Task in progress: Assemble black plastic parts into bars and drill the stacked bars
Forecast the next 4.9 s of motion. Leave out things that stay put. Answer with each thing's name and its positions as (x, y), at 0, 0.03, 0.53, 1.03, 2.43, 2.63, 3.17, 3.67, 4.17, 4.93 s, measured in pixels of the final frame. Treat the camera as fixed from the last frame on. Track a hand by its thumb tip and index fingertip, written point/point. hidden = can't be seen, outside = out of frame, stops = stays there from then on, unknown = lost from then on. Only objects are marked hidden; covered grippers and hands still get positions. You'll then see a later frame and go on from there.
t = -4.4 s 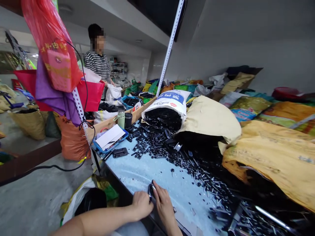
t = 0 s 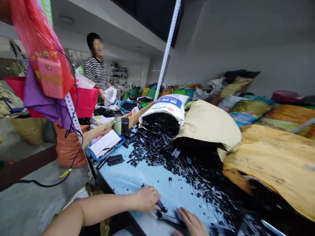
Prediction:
black plastic hinged bar: (161, 209) (162, 209) (161, 215) outside (174, 182) stops
wide black plastic bar: hidden hidden hidden hidden (179, 213) (177, 208) (176, 205) (179, 217) (175, 226) (163, 224)
short black plastic link: hidden hidden hidden hidden (136, 159) (137, 158) (159, 179) (170, 208) (171, 225) hidden
left hand: (161, 212)/(160, 199) (159, 211)/(157, 198) (160, 205)/(152, 203) outside (146, 152)/(144, 147) (147, 144)/(145, 141) (163, 182)/(161, 175) (171, 213)/(175, 205) (170, 208)/(176, 204) (123, 98)/(116, 91)
right hand: (173, 226)/(174, 209) (173, 226)/(174, 209) (172, 232)/(181, 233) outside/(179, 225) (188, 216)/(186, 215) (177, 210)/(178, 198) (180, 191)/(174, 185) (176, 218)/(176, 201) (172, 217)/(177, 202) unknown

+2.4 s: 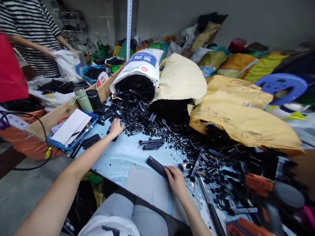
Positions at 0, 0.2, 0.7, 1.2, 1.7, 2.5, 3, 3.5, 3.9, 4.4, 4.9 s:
wide black plastic bar: (157, 167) (157, 163) (156, 164) (159, 175) (155, 185) (145, 183) (140, 182) (154, 191) (154, 182) (148, 177) (143, 177)
short black plastic link: (115, 134) (117, 132) (139, 148) (150, 171) (152, 186) hidden hidden hidden hidden hidden hidden
narrow black plastic arm: hidden hidden hidden hidden hidden hidden hidden (199, 163) (183, 177) (163, 195) (166, 197)
left hand: (124, 125)/(121, 120) (124, 115)/(122, 113) (142, 151)/(140, 145) (150, 175)/(154, 167) (149, 173)/(154, 167) (21, 36)/(5, 22) (142, 148)/(130, 131) (152, 192)/(155, 184) (147, 180)/(150, 178) (151, 182)/(155, 178) (156, 197)/(157, 181)
right hand: (164, 168)/(163, 166) (156, 166)/(157, 156) (157, 153)/(153, 149) (155, 178)/(154, 163) (152, 178)/(155, 164) unknown

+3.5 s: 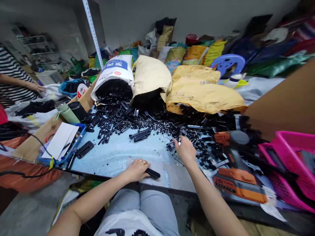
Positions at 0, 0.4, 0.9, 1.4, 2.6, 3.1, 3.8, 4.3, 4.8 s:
wide black plastic bar: (151, 172) (149, 165) (143, 162) (138, 164) (138, 159) (138, 159) (137, 160) (141, 164) (140, 162)
narrow black plastic arm: (178, 136) (170, 152) (158, 173) (160, 172) (160, 169) stops
small black plastic pin: hidden hidden hidden hidden hidden hidden hidden (157, 140) (125, 105)
left hand: (149, 174)/(150, 166) (143, 166)/(145, 163) (146, 166)/(149, 162) (153, 176)/(151, 163) (133, 126)/(134, 127) (130, 127)/(131, 126) (127, 155)/(127, 158) (132, 157)/(133, 156) (132, 156)/(134, 159)
right hand: (175, 138)/(178, 135) (179, 133)/(184, 134) (160, 178)/(159, 173) (159, 174)/(162, 171) (161, 173)/(158, 166) (109, 107)/(103, 91) (161, 132)/(161, 132) (157, 142)/(156, 138) (121, 118)/(122, 109)

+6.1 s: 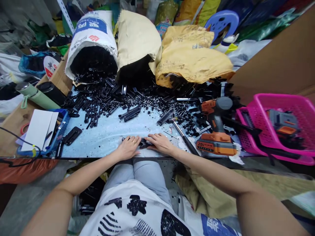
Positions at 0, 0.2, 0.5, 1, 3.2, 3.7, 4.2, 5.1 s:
wide black plastic bar: (138, 141) (137, 139) (137, 164) (132, 156) (131, 120) stops
narrow black plastic arm: (153, 145) (152, 143) (151, 167) hidden hidden hidden hidden hidden
left hand: (141, 152)/(142, 139) (139, 149)/(138, 139) (134, 155)/(135, 159) (145, 162)/(145, 145) (108, 146)/(107, 140) unknown
right hand: (149, 147)/(147, 137) (149, 146)/(156, 140) (158, 170)/(159, 162) (134, 143)/(125, 139) unknown

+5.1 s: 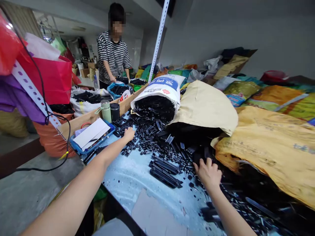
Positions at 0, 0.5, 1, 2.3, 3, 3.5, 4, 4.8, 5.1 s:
wide black plastic bar: (199, 159) (205, 164) hidden (150, 184) (149, 196) (154, 214) (156, 216) (150, 205) (150, 208)
short black plastic link: hidden (128, 148) hidden (139, 176) (137, 198) (141, 218) hidden hidden hidden
narrow black plastic arm: hidden hidden hidden hidden hidden hidden (248, 221) outside outside
left hand: (133, 133)/(133, 133) (132, 138)/(130, 135) (137, 162)/(141, 161) (138, 179)/(143, 171) (137, 184)/(136, 175) (145, 201)/(141, 189) (147, 210)/(149, 195) (161, 218)/(165, 213) (166, 233)/(167, 216)
right hand: (195, 162)/(201, 159) (204, 168)/(209, 169) unknown

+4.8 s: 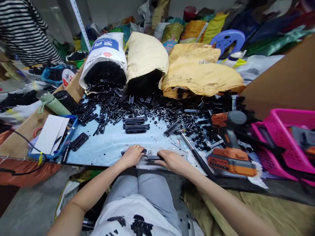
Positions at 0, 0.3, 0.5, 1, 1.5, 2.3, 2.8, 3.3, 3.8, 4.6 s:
wide black plastic bar: (135, 153) (136, 154) (133, 154) (131, 154) (141, 154) (141, 152) (139, 154) (139, 152) (141, 152) (140, 202)
narrow black plastic arm: (157, 158) (161, 159) (158, 157) (156, 155) (154, 157) (150, 164) (150, 164) (150, 164) (153, 161) (141, 200)
small black plastic pin: hidden hidden hidden hidden hidden (157, 114) (154, 137) (148, 151) hidden hidden
left hand: (143, 154)/(145, 149) (148, 158)/(147, 150) (149, 163)/(145, 150) (146, 160)/(143, 150) (156, 132)/(156, 129) (125, 144)/(128, 144) (123, 149)/(125, 149) (127, 150)/(128, 150) (134, 159)/(137, 150) (131, 191)/(134, 198)
right hand: (157, 161)/(160, 159) (152, 163)/(156, 160) (152, 160)/(155, 158) (149, 158)/(153, 156) (156, 161)/(157, 158) (158, 115)/(159, 115) (152, 135)/(155, 134) (149, 151)/(150, 150) (152, 162)/(152, 152) (158, 198)/(161, 201)

